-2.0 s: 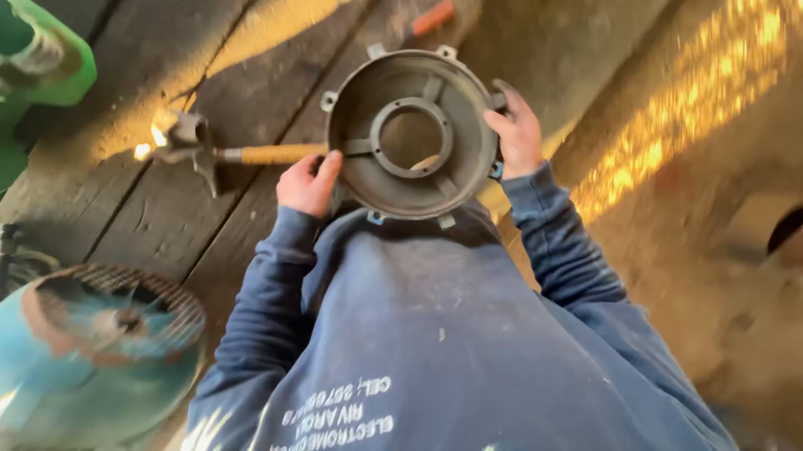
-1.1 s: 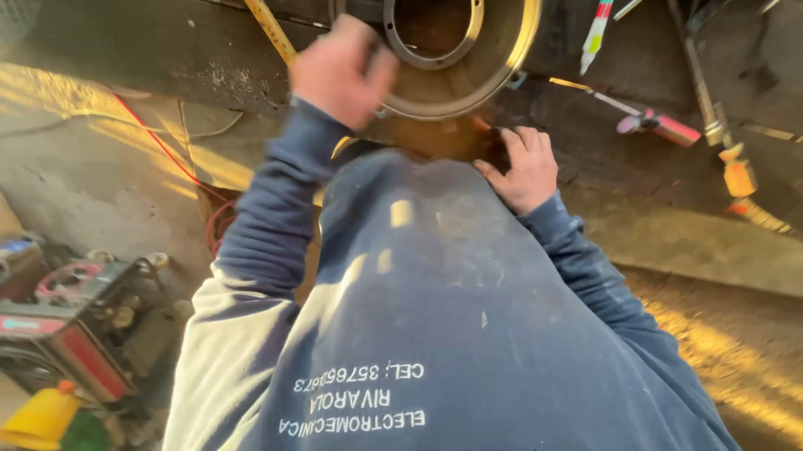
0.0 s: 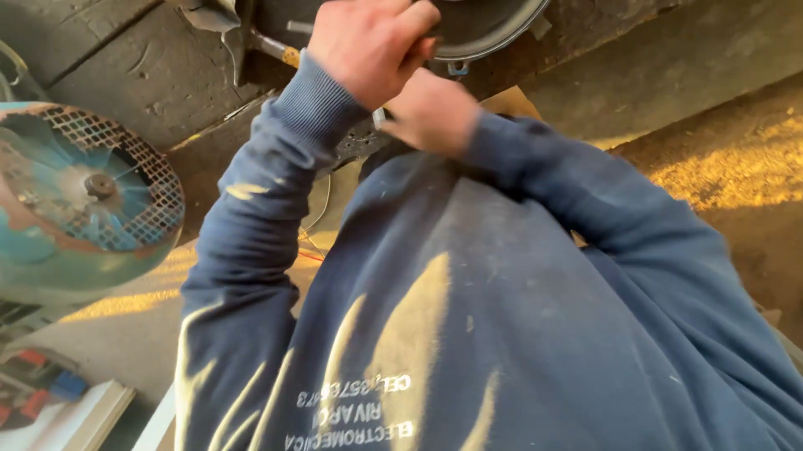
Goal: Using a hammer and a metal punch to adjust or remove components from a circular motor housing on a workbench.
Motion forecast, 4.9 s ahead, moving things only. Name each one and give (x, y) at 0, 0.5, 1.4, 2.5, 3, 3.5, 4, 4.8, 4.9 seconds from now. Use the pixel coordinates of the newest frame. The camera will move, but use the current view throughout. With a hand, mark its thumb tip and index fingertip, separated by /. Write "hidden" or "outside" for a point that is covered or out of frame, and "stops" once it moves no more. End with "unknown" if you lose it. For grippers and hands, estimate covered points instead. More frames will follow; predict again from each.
yellow-handled hammer: (286, 54) (336, 122) (559, 155) (513, 106) (506, 103) (522, 130) (559, 126) (598, 131) (595, 123)
metal punch with orange handle: (351, 34) (380, 15) outside outside outside outside outside outside outside
left hand: (434, 46)/(422, 30) (333, 28)/outside outside outside outside outside outside outside outside
right hand: (376, 127)/(372, 97) (410, 136)/(397, 108) (552, 152)/(526, 135) (494, 103)/(482, 103) (492, 102)/(472, 115) (522, 121)/(494, 124) (562, 116)/(532, 115) (607, 121)/(574, 122) (603, 102)/(571, 106)

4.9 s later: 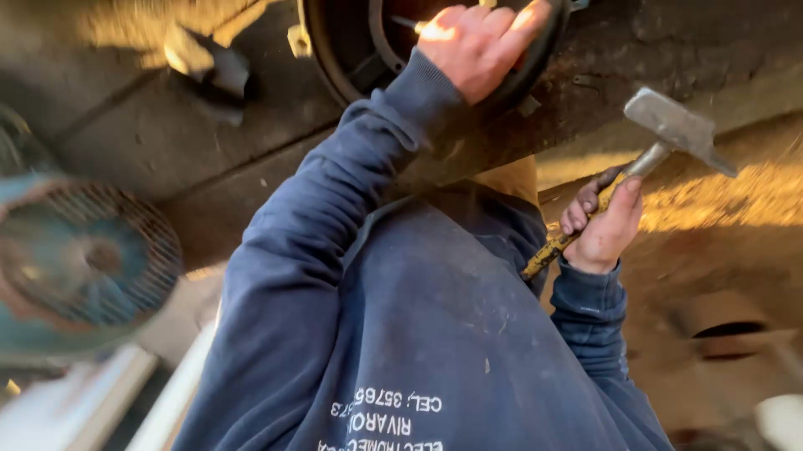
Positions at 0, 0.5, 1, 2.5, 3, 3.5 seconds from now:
yellow-handled hammer: (621, 183) (659, 117) (700, 122) (673, 140) (691, 113) (548, 114)
metal punch with orange handle: (427, 29) hidden hidden hidden (482, 24) hidden
left hand: (513, 35)/(534, 2) (506, 32)/outside (502, 27)/outside unknown
right hand: (643, 178)/(609, 175) (673, 119)/(639, 130) (721, 115)/(682, 120) (693, 143)/(656, 151) (708, 106)/(674, 124) (615, 108)/(585, 120)

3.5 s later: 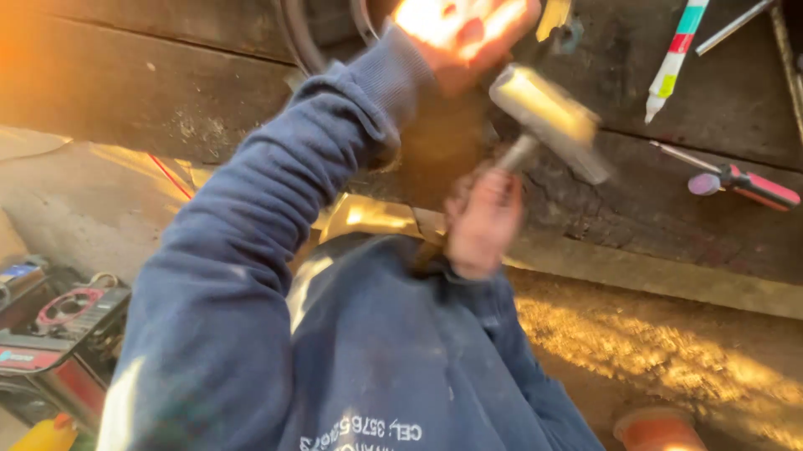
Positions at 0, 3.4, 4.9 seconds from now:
yellow-handled hammer: (504, 169) outside (678, 162)
metal punch with orange handle: hidden outside (329, 204)
right hand: (558, 194)/(528, 189) (763, 91)/(726, 81) (664, 173)/(651, 171)

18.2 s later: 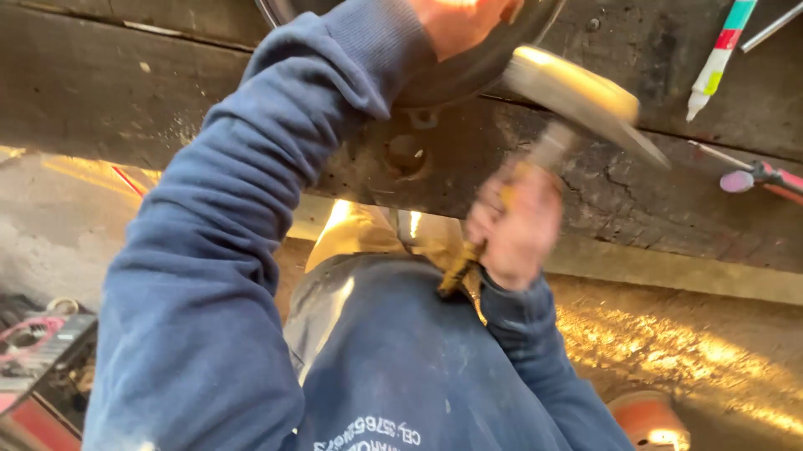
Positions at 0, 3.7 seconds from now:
yellow-handled hammer: (529, 169) (695, 138)
left hand: (510, 21)/(515, 8) outside
right hand: (552, 184)/(524, 182) (723, 126)/(669, 144)

